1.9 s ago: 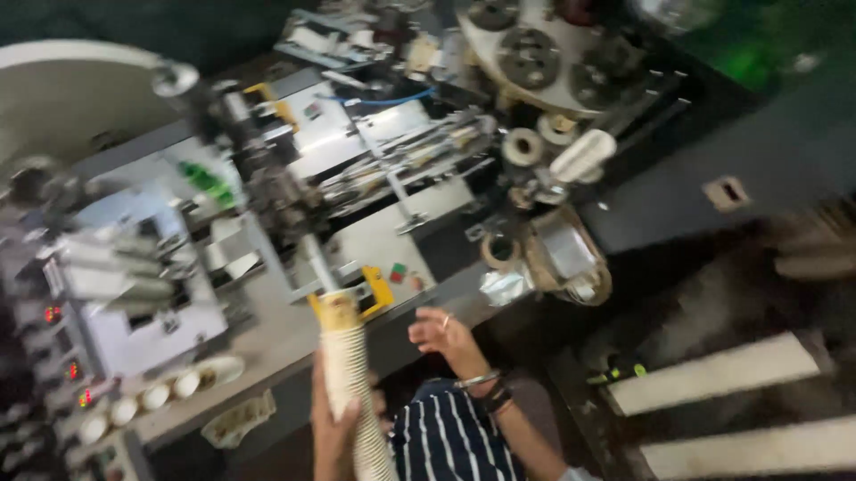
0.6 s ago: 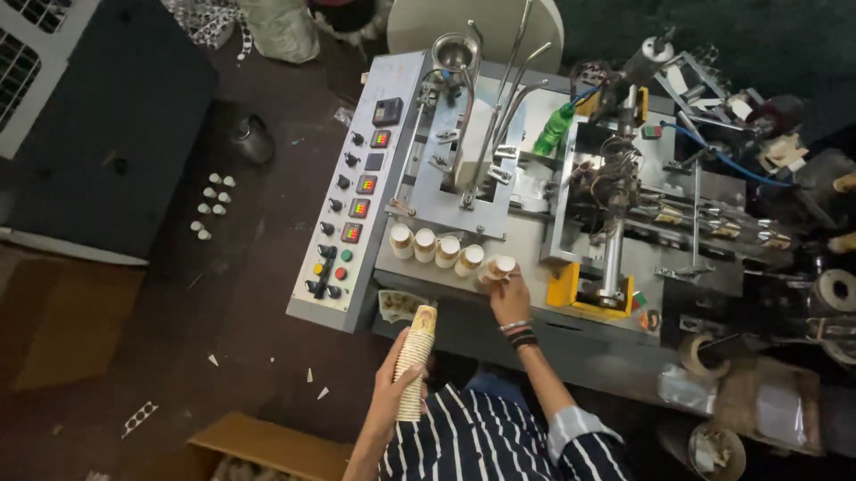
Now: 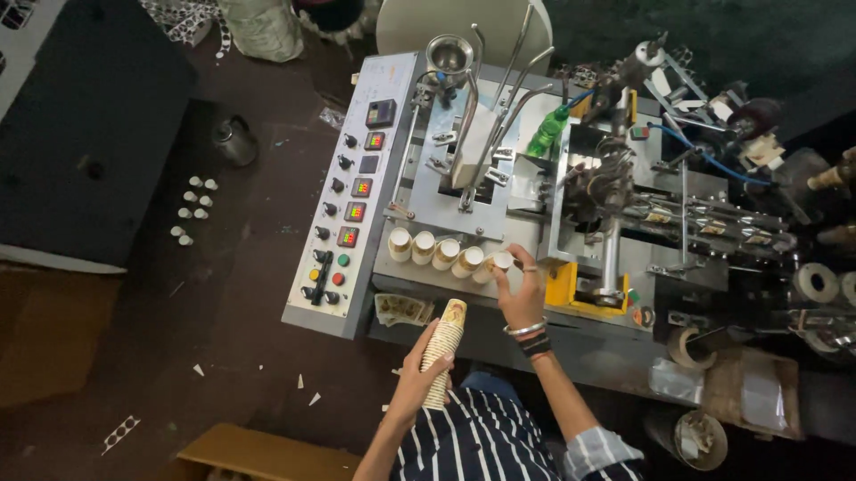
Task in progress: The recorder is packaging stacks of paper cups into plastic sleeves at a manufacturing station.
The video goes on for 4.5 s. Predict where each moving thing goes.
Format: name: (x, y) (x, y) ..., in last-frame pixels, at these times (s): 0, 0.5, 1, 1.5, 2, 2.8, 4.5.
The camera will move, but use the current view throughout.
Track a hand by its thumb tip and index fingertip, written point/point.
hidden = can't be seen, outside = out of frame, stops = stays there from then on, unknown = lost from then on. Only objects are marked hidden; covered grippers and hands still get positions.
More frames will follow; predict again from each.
stack of printed paper cups: (443, 347) (477, 357) (529, 304) (514, 280) (509, 275) (504, 274) (492, 246)
short stack of printed paper cups: hidden hidden (462, 352) (424, 351) (468, 350) (439, 346) (671, 252)
bundle of clear plastic sleeves: (677, 382) (677, 382) (677, 382) (677, 382) (677, 382) (677, 382) (649, 320)
left hand: (450, 355)/(436, 321) (465, 344)/(481, 331) (459, 335)/(470, 337) (418, 342)/(430, 343) (460, 335)/(477, 337) (435, 332)/(453, 335) outside
right hand: (497, 269)/(513, 246) (505, 321)/(506, 303) (502, 323)/(513, 308) (499, 282)/(521, 272) (508, 323)/(512, 302) (495, 282)/(529, 253) (640, 315)/(646, 295)

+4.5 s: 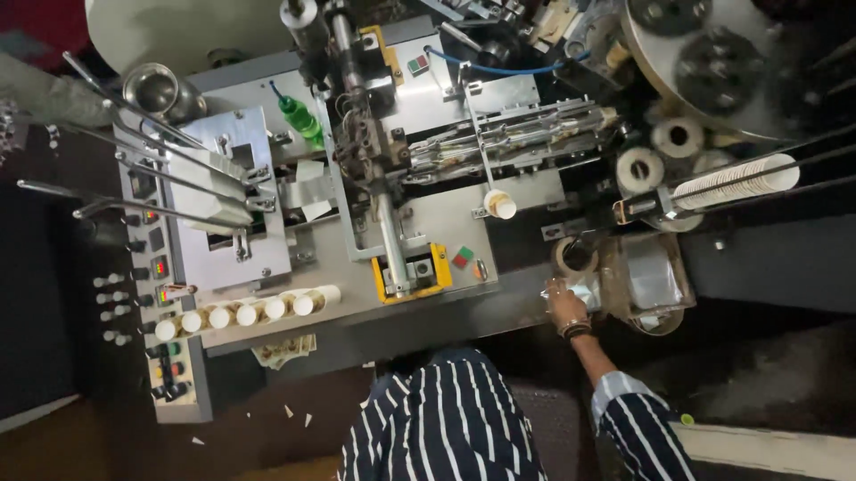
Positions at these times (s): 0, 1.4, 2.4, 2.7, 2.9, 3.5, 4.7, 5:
stack of printed paper cups: (316, 301) (316, 301) (316, 301) (316, 301) (316, 301) (316, 301) (326, 370) (306, 472)
bundle of clear plastic sleeves: (578, 293) (388, 416) outside outside outside outside (314, 409) (292, 450)
clear plastic sleeve: hidden hidden hidden (337, 459) (316, 466) (291, 478) (327, 373) (319, 460)
left hand: outside (410, 426)/(417, 427) (354, 475)/outside outside outside/(306, 469) (286, 458)/(298, 458) (330, 369)/(331, 367) (327, 408)/(338, 404)
right hand: (551, 306)/(551, 283) (415, 405)/(414, 386) (354, 447)/(348, 441) (348, 438)/(349, 435) (354, 426)/(350, 419) (320, 449)/(315, 441) (327, 349)/(321, 338) (332, 413)/(332, 420)

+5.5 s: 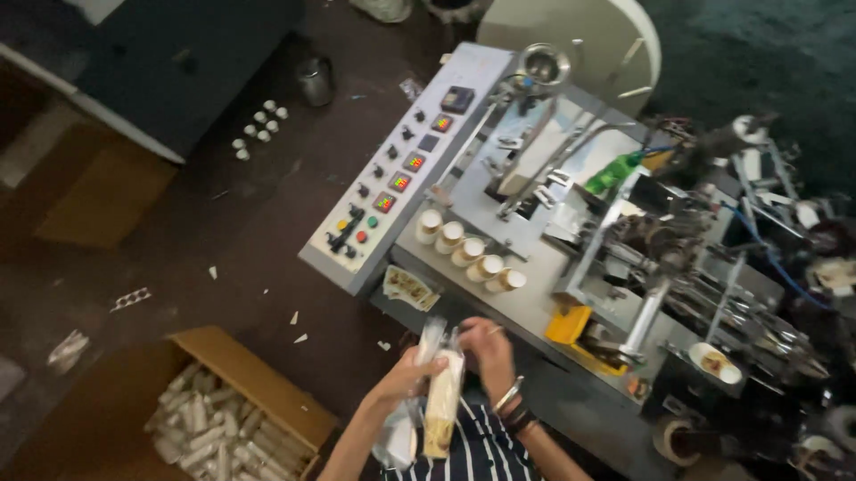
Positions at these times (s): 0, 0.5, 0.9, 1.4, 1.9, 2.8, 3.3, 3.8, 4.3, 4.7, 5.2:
stack of printed paper cups: (443, 404) outside hidden hidden hidden hidden hidden hidden hidden hidden hidden
stack of printed paper cups: (506, 281) (506, 281) (506, 281) (506, 281) (506, 281) (506, 281) (502, 344) (465, 415) (315, 472) hidden hidden
bundle of clear plastic sleeves: (417, 374) (300, 427) (416, 362) (444, 345) (479, 349) (478, 339) (474, 355) (461, 376) (327, 434) (414, 374) (446, 337)
clear plastic sleeve: (444, 394) outside hidden hidden hidden hidden hidden hidden hidden hidden hidden
clear plastic sleeve: hidden hidden (447, 361) (482, 360) (509, 376) (523, 325) (502, 347) (471, 405) (315, 472) hidden hidden
left hand: (445, 366)/(451, 360) (312, 434)/(299, 415) (438, 381)/(434, 348) (468, 346)/(465, 365) (514, 357)/(509, 360) (505, 331)/(506, 326) (487, 340)/(481, 333) (486, 379)/(491, 372) (336, 444)/(319, 436) (424, 386)/(401, 326) (467, 342)/(461, 352)
right hand: (473, 337)/(462, 332) (400, 373)/(395, 365) (451, 346)/(451, 343) (500, 352)/(493, 355) (528, 355)/(520, 344) (541, 318)/(537, 314) (518, 318)/(521, 312) (511, 360)/(496, 367) (428, 381)/(426, 365) (422, 374)/(419, 368) (504, 342)/(496, 350)

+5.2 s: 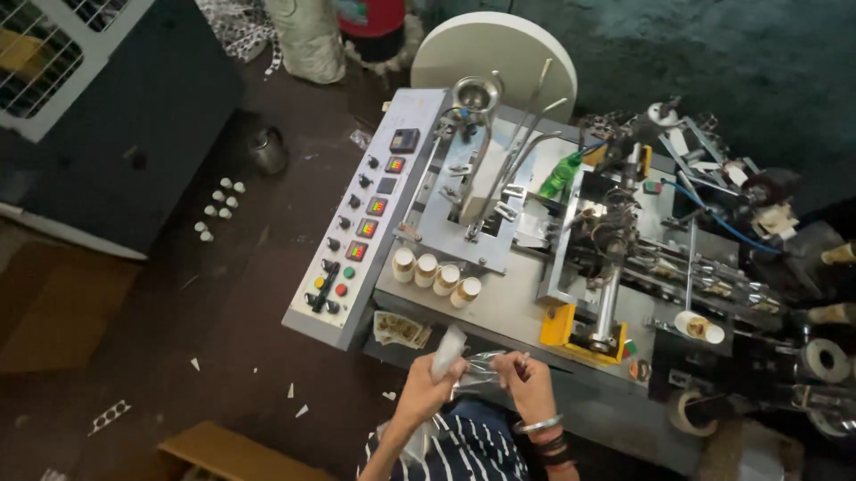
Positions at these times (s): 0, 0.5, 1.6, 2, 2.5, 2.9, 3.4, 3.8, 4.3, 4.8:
stack of printed paper cups: (465, 291) (465, 291) (465, 291) (470, 345) (412, 420) outside hidden hidden hidden hidden
bundle of clear plastic sleeves: (441, 365) (447, 359) (444, 322) (441, 360) (411, 377) (348, 430) (343, 426) (416, 382) (443, 368) (421, 355)
clear plastic sleeve: (480, 369) (477, 378) (481, 347) (470, 352) (414, 415) outside hidden hidden hidden hidden
clear plastic sleeve: hidden hidden hidden hidden hidden hidden hidden (444, 367) (478, 392) (464, 369)
left hand: (462, 365)/(458, 377) (473, 368)/(472, 372) (472, 312)/(473, 314) (454, 342)/(451, 351) (431, 381)/(434, 377) (365, 446)/(363, 433) (362, 434)/(328, 402) (433, 375)/(437, 379) (457, 373)/(462, 373) (451, 357)/(453, 354)
right hand: (499, 359)/(493, 369) (497, 354)/(483, 349) (505, 306)/(504, 301) (479, 328)/(478, 317) (463, 372)/(449, 377) (378, 413)/(372, 408) (364, 416)/(365, 414) (459, 362)/(460, 375) (500, 378)/(501, 385) (499, 349)/(487, 355)

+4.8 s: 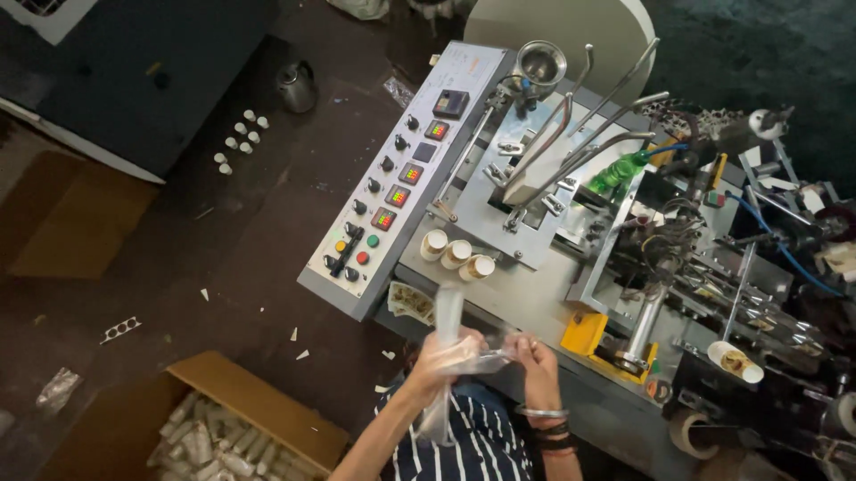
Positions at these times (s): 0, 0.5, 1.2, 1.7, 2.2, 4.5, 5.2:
stack of printed paper cups: (476, 269) (476, 269) (476, 269) (460, 342) (446, 402) hidden hidden
bundle of clear plastic sleeves: (444, 341) (453, 348) (439, 312) (439, 334) (427, 349) hidden (558, 364)
clear plastic sleeve: (486, 357) (493, 385) (483, 319) (460, 343) (449, 392) hidden hidden
left hand: (477, 346)/(477, 343) (472, 349)/(471, 354) (468, 308)/(469, 309) (452, 330)/(460, 329) (451, 362)/(450, 360) unknown
right hand: (523, 338)/(508, 343) (517, 340)/(507, 348) (511, 299)/(509, 300) (479, 315)/(480, 312) (497, 331)/(480, 330) outside outside

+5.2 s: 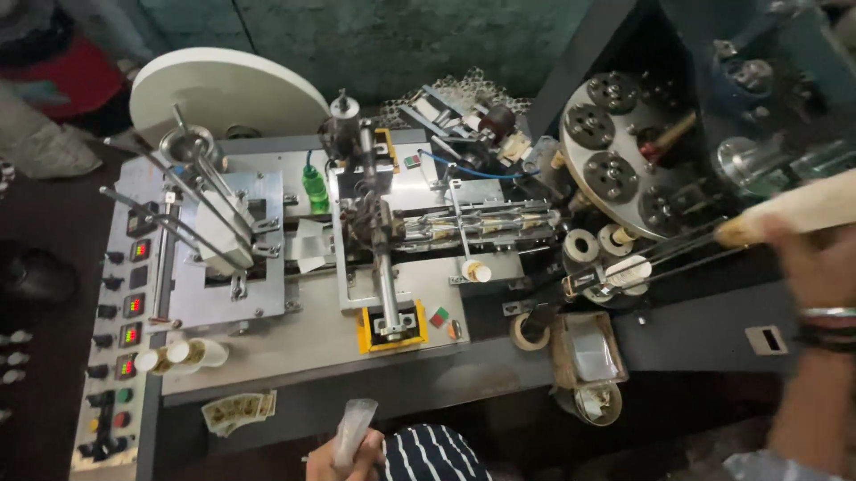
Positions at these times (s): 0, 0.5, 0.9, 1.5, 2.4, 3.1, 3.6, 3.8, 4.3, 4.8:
bundle of clear plastic sleeves: (350, 437) (276, 454) outside outside outside outside (172, 478) (190, 464) (239, 461) (272, 433)
long stack of printed paper cups: (796, 214) (327, 475) (320, 444) (188, 464) (169, 370) stops
short stack of printed paper cups: hidden hidden hidden hidden outside (274, 376) (282, 353) stops
stack of printed paper cups: hidden hidden hidden hidden hidden hidden (602, 297) (602, 297) (597, 278) (518, 321)
left hand: (372, 439)/(376, 446) (303, 429)/(298, 389) outside/(265, 462) outside/(206, 480) outside/(178, 476) (191, 471)/(220, 458) (192, 470)/(215, 462) (213, 461)/(235, 460) (268, 457)/(280, 459) (295, 433)/(308, 432)
right hand: (740, 227)/(776, 198) outside/(375, 436) (388, 396)/(406, 358) (224, 464)/(233, 440) (254, 409)/(271, 380) (299, 383)/(322, 364) (331, 423)/(353, 392) (401, 432)/(420, 408) (580, 291)/(598, 274) unknown

